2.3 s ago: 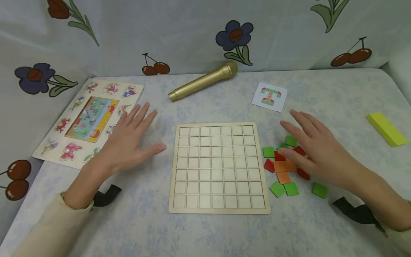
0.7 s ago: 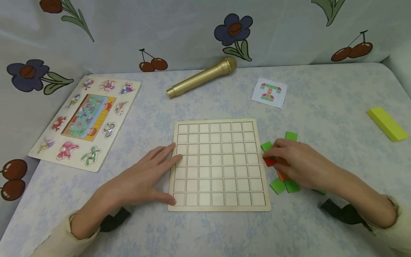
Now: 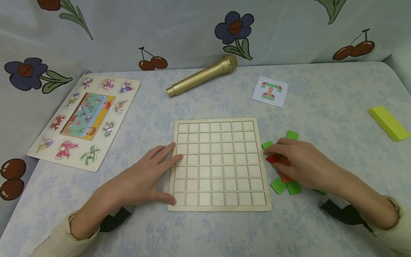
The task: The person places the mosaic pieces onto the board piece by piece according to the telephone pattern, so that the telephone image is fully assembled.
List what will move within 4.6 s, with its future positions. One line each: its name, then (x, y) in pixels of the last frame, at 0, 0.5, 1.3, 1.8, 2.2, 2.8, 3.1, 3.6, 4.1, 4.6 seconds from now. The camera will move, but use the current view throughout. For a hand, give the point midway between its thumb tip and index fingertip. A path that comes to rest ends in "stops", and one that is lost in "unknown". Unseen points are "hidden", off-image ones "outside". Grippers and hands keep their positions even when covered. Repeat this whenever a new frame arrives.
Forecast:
red quarter-circle tile: (272, 159) (247, 149) (197, 136) (196, 136) stops
right hand: (272, 162) (249, 154) (199, 133) (196, 134) (197, 136) (199, 134) (216, 132) (266, 144) (271, 149) (273, 153)

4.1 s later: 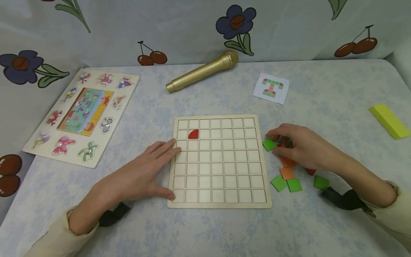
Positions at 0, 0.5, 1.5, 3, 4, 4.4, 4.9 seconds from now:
light green square tile: (270, 144) (271, 148) (266, 144) (193, 144) stops
right hand: (272, 146) (274, 151) (270, 147) (195, 142) (213, 142) (258, 141) (290, 145)

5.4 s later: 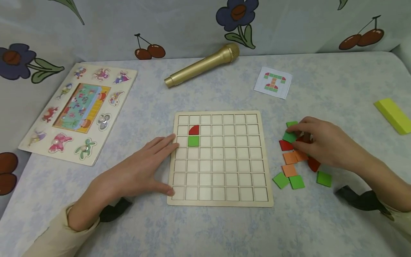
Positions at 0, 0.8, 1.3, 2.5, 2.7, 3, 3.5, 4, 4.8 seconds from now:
teal green square tile: (290, 137) (264, 130) (224, 132) (205, 130) stops
right hand: (294, 140) (270, 134) (230, 134) (211, 130) (212, 130) (211, 130) (228, 120) (278, 127) (318, 153)

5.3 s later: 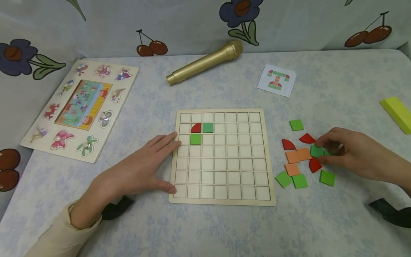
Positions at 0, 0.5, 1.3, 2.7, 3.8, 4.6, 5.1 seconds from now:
teal green square tile: (317, 151) (313, 149) (236, 131) (219, 128) stops
right hand: (322, 155) (318, 154) (240, 133) (223, 128) (302, 149) (334, 163) (331, 157)

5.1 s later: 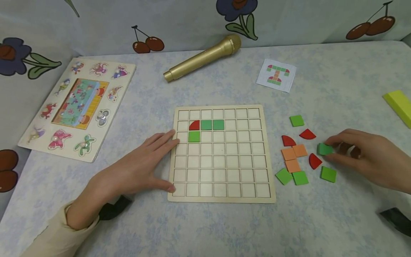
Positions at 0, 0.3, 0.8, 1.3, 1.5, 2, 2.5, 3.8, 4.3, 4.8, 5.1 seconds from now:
teal green square tile: (325, 149) (307, 141) (253, 132) (231, 124) stops
right hand: (331, 154) (312, 147) (257, 136) (235, 125) (234, 125) (234, 126) (236, 125) (283, 139) (288, 140) (284, 140) (281, 142)

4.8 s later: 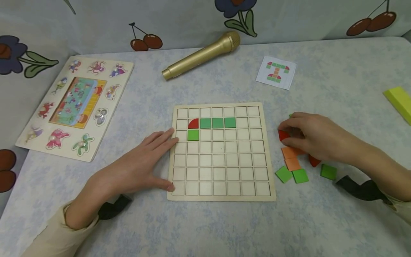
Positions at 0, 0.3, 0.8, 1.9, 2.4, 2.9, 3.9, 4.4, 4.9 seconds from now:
red quarter-circle tile: (283, 135) (280, 136) (263, 127) (241, 123) stops
light green square tile: (296, 117) (296, 117) (296, 117) (296, 117) (296, 117) (296, 117) (298, 120) (295, 119) (284, 122)
right hand: (283, 138) (281, 140) (264, 132) (243, 125) (248, 125) (294, 121) (300, 124) (298, 123) (286, 127)

